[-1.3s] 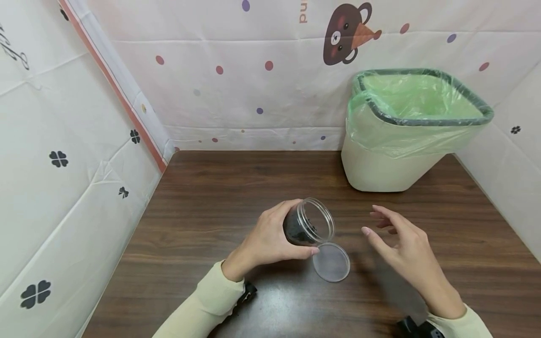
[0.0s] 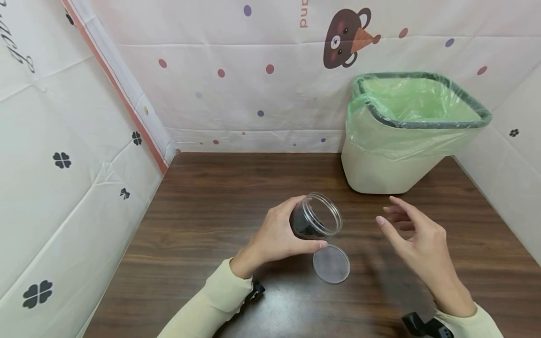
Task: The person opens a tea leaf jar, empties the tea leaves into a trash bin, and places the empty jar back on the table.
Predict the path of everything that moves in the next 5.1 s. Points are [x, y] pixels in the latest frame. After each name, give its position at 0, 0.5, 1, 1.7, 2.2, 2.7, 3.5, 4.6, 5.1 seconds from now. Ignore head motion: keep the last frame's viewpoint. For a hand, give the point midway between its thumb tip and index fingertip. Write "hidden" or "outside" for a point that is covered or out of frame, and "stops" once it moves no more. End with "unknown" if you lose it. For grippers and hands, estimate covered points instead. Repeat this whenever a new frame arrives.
clear plastic tea jar: [315, 217] [314, 215] [315, 212] [319, 207] [320, 204] [319, 198] [320, 191] [331, 184] [333, 180]
left hand: [322, 225] [321, 222] [322, 218] [326, 214] [328, 211] [327, 205] [328, 197] [339, 190] [342, 185]
right hand: [389, 210] [398, 204] [409, 197] [422, 189] [429, 185] [432, 180] [440, 174] [453, 165] [456, 158]

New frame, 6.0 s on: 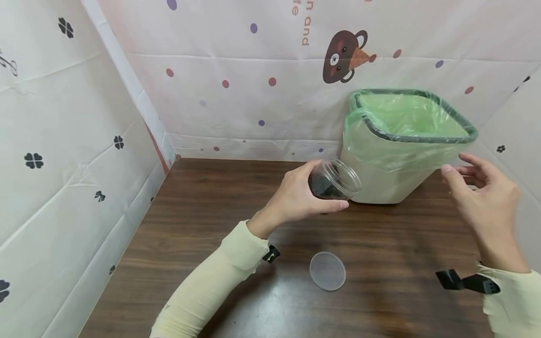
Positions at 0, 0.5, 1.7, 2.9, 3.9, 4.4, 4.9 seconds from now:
clear plastic tea jar: [334, 181] [338, 178] [341, 174] [342, 173] [348, 165] [351, 162] [355, 157]
left hand: [343, 186] [348, 185] [351, 179] [353, 180] [358, 169] [359, 166] [361, 162]
right hand: [460, 160] [466, 154] [482, 137] [472, 133] [469, 132] [473, 131] [474, 130]

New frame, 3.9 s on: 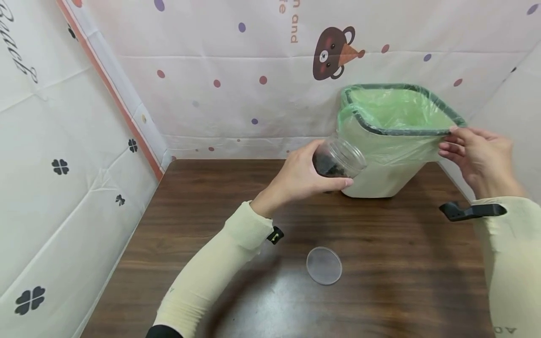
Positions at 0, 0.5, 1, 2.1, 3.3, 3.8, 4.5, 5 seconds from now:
clear plastic tea jar: [338, 160] [341, 157] [344, 152] [347, 146] [350, 139] [351, 134] [353, 129] [359, 126]
left hand: [348, 164] [348, 161] [351, 156] [354, 150] [356, 143] [355, 138] [357, 130] [362, 128]

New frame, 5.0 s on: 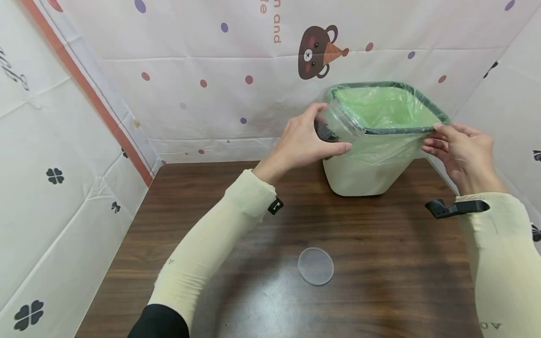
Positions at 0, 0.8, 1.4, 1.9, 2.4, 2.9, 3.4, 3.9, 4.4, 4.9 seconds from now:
clear plastic tea jar: [339, 123] [336, 117] [339, 115] [341, 111] [344, 108] [345, 106] [351, 106] [354, 103] [355, 99] [359, 99]
left hand: [342, 125] [335, 117] [338, 115] [341, 110] [346, 106] [344, 105] [351, 104] [352, 104] [357, 99] [364, 95]

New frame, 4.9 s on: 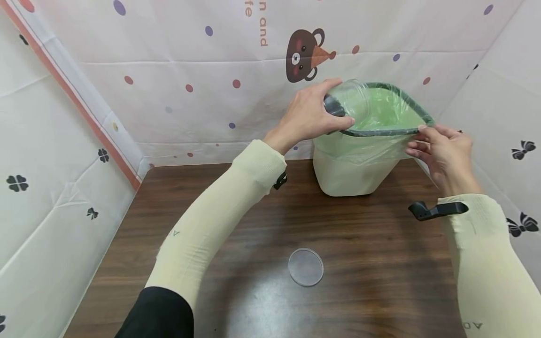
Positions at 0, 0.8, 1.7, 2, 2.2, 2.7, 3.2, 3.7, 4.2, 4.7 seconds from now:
clear plastic tea jar: [347, 101] [349, 100] [353, 98] [353, 99] [354, 99] [354, 99] [354, 99] stops

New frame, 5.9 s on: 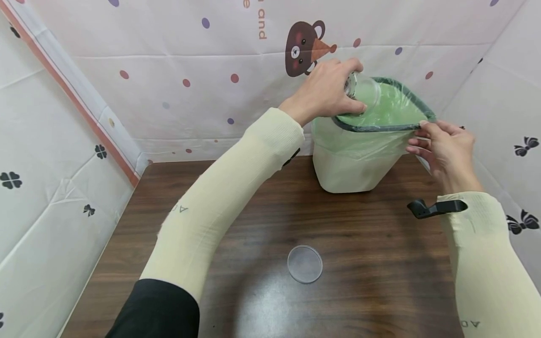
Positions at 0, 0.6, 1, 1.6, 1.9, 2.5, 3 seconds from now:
left hand: [367, 86] [368, 84] [367, 87] [371, 84] [379, 87] [384, 83] [383, 80]

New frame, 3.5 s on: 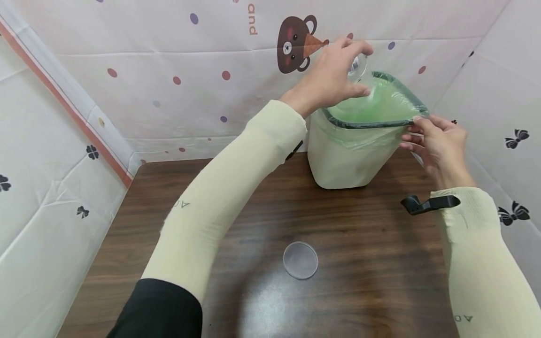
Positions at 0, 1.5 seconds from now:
clear plastic tea jar: [357, 78] [350, 88]
left hand: [377, 71] [350, 80]

